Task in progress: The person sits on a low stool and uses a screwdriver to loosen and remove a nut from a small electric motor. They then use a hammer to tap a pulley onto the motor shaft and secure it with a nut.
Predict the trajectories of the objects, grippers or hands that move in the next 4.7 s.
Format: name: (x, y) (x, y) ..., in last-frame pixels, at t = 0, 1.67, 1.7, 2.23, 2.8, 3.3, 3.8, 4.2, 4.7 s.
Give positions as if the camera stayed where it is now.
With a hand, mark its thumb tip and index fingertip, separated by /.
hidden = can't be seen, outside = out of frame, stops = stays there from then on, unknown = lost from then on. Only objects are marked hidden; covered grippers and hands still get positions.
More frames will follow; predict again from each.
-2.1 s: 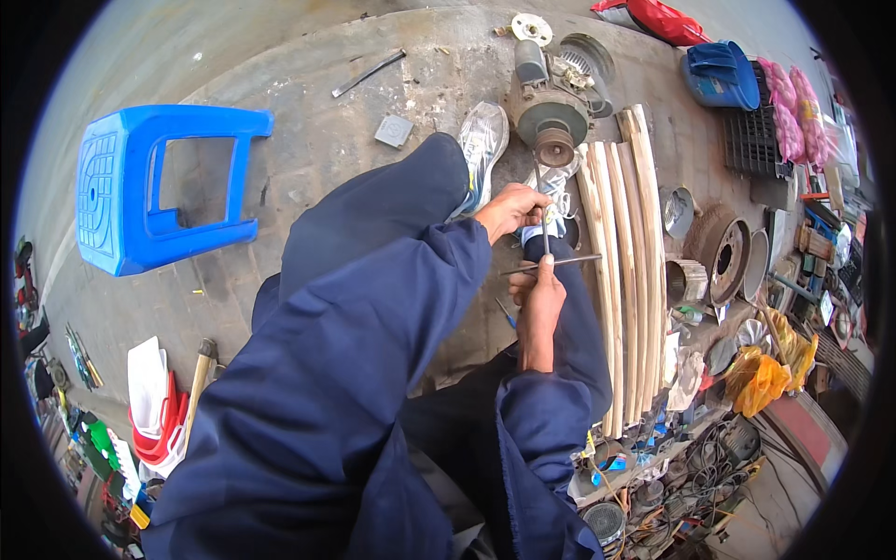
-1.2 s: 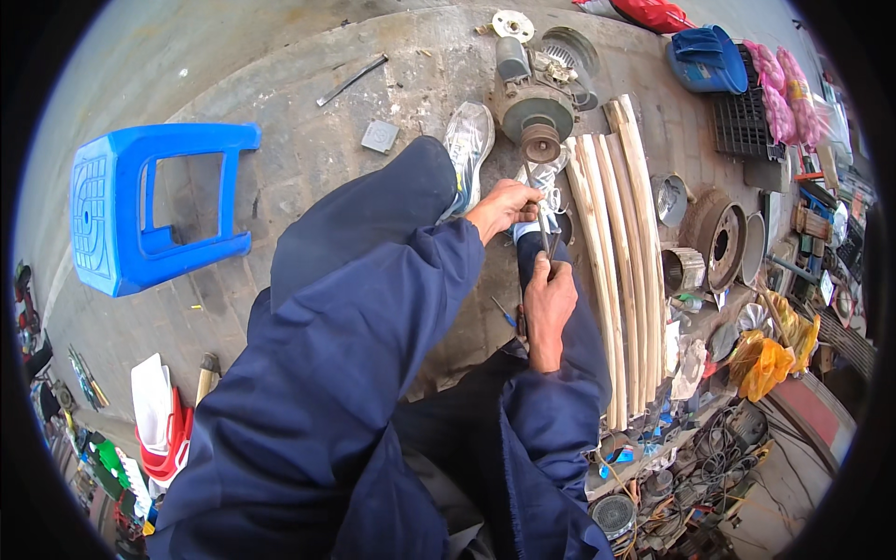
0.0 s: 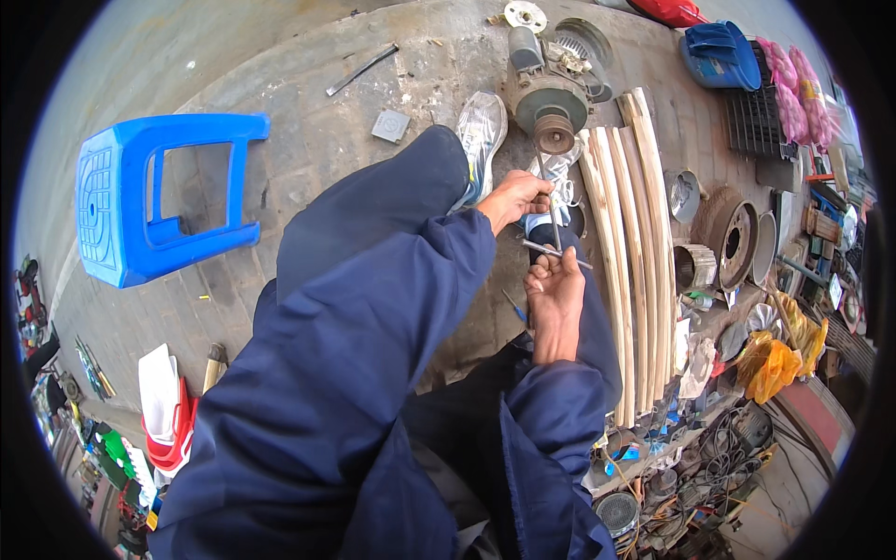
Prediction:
metal T-handle socket wrench: (554, 221) (599, 209) (599, 209) (596, 209) (597, 209) (611, 208) stops
left hand: (554, 186)/(552, 188) (598, 170)/(603, 175) (598, 171)/(602, 175) (596, 172)/(602, 177) (596, 168)/(602, 173) (610, 182)/(613, 188) stops
right hand: (572, 248)/(547, 248) (597, 240)/(607, 234) (597, 240)/(607, 234) (591, 244)/(602, 235) (592, 241)/(605, 231) (606, 242)/(591, 235) (623, 239)/(595, 237) (628, 243)/(637, 248) (617, 246)/(609, 259)

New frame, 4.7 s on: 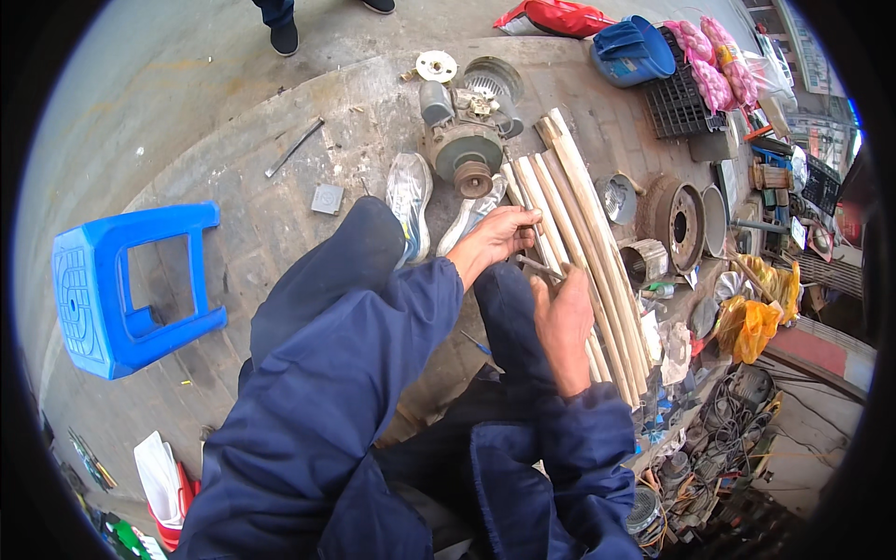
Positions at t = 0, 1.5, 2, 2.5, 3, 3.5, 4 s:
right hand: (549, 269)/(546, 283) (558, 269)/(558, 282) (553, 271)/(553, 282) (554, 270)/(536, 289) (564, 255)/(534, 269) (531, 246)/(540, 234) (569, 277)/(608, 264)

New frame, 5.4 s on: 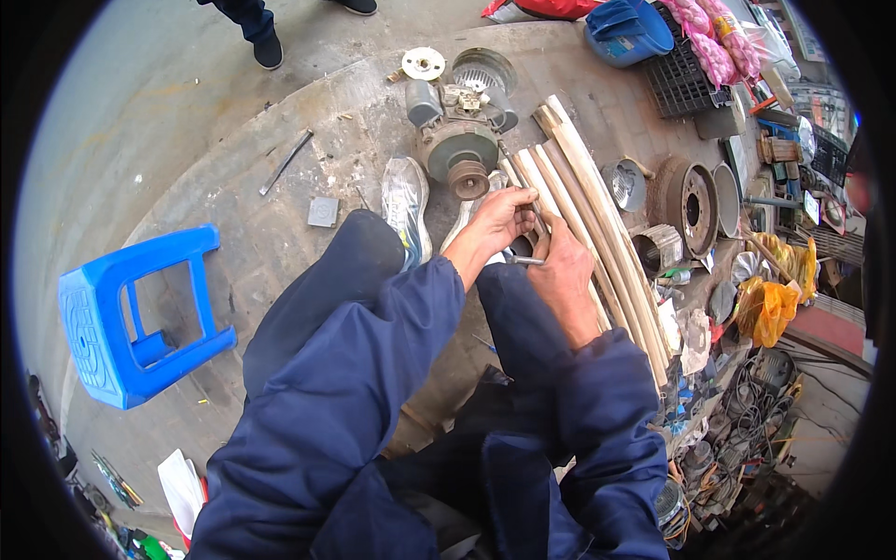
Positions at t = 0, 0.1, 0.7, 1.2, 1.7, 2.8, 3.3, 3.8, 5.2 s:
metal T-handle socket wrench: (536, 213) (535, 214) (542, 219) (536, 222) (522, 221) (465, 215) (463, 215) (461, 219) (456, 219)
left hand: (532, 190)/(534, 194) (532, 189)/(534, 192) (535, 191)/(534, 195) (532, 190)/(531, 196) (515, 191)/(521, 196) (456, 190)/(473, 193) (452, 186)/(469, 190) (449, 183)/(460, 190) (451, 188)/(451, 191)
right hand: (544, 233)/(545, 210) (546, 237)/(545, 217) (555, 232)/(553, 232) (554, 236)/(560, 248) (536, 250)/(525, 231) (482, 248)/(481, 228) (480, 238)/(470, 222) (473, 280)/(489, 261) (451, 258)/(465, 244)

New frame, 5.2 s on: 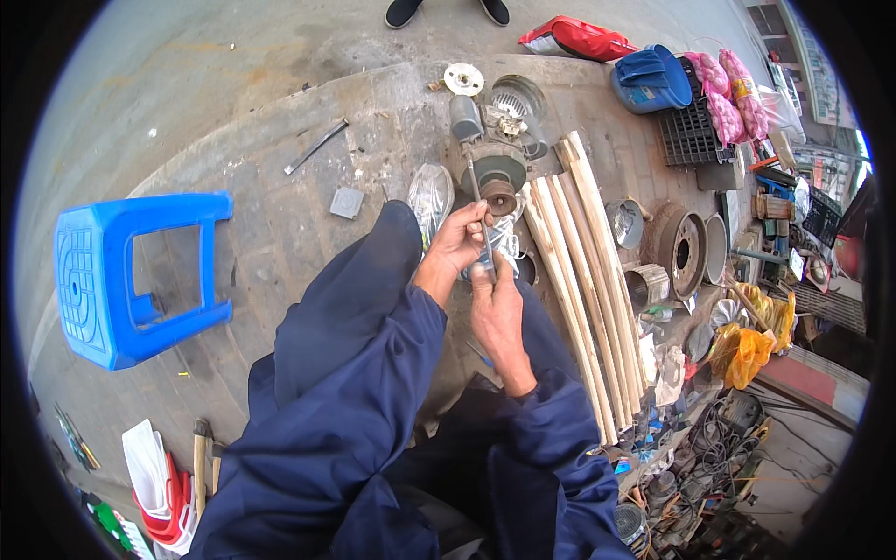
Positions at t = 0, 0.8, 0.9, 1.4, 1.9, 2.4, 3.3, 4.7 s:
right hand: (481, 266)/(491, 255) (498, 268)/(506, 236) (495, 254)/(502, 235) (542, 276)/(572, 267) (504, 253)/(491, 248) (534, 289)/(574, 265) (498, 252)/(488, 244) (505, 250)/(497, 247)

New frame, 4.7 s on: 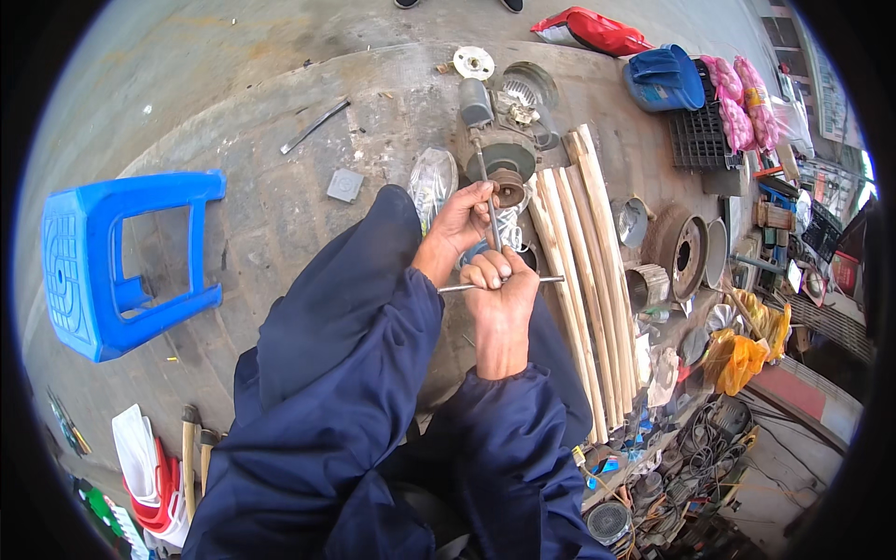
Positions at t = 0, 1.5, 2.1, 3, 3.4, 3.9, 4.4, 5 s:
right hand: (511, 244)/(503, 241) (544, 271)/(555, 273) (495, 252)/(497, 229) (504, 248)/(500, 242) (511, 251)/(498, 256) (493, 268)/(509, 244) (487, 252)/(494, 240) (489, 254)/(492, 241)

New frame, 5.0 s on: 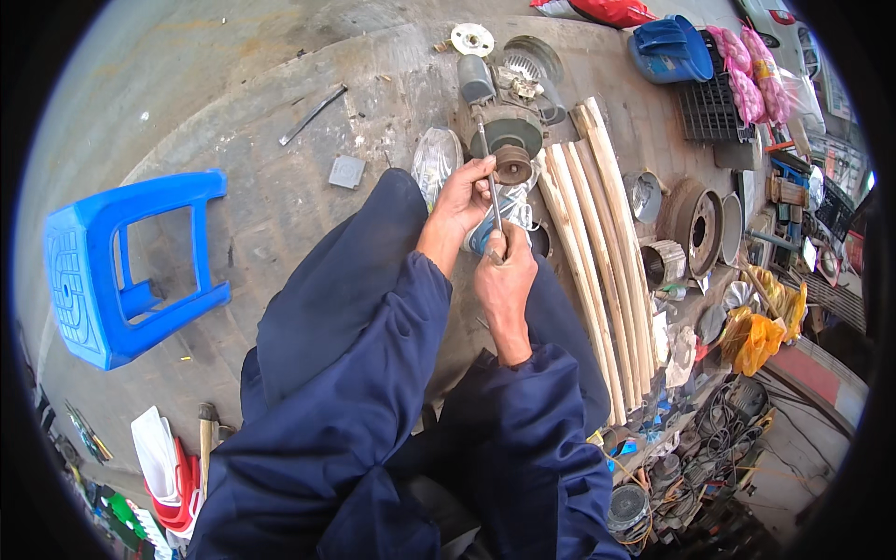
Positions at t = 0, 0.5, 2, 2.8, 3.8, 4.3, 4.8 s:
metal T-handle socket wrench: (494, 202) (499, 247) (510, 233) (514, 243) (512, 237) (514, 252) (523, 237)
left hand: (488, 159)/(488, 163) (493, 211)/(491, 216) (503, 204)/(507, 206) (505, 203)/(513, 211) (508, 205)/(514, 213) stops
right hand: (498, 235)/(500, 221) (502, 269)/(503, 262) (515, 256)/(516, 248) (511, 303)/(535, 281) (511, 259)/(524, 245) (541, 290)/(562, 280) (536, 251)/(526, 252)

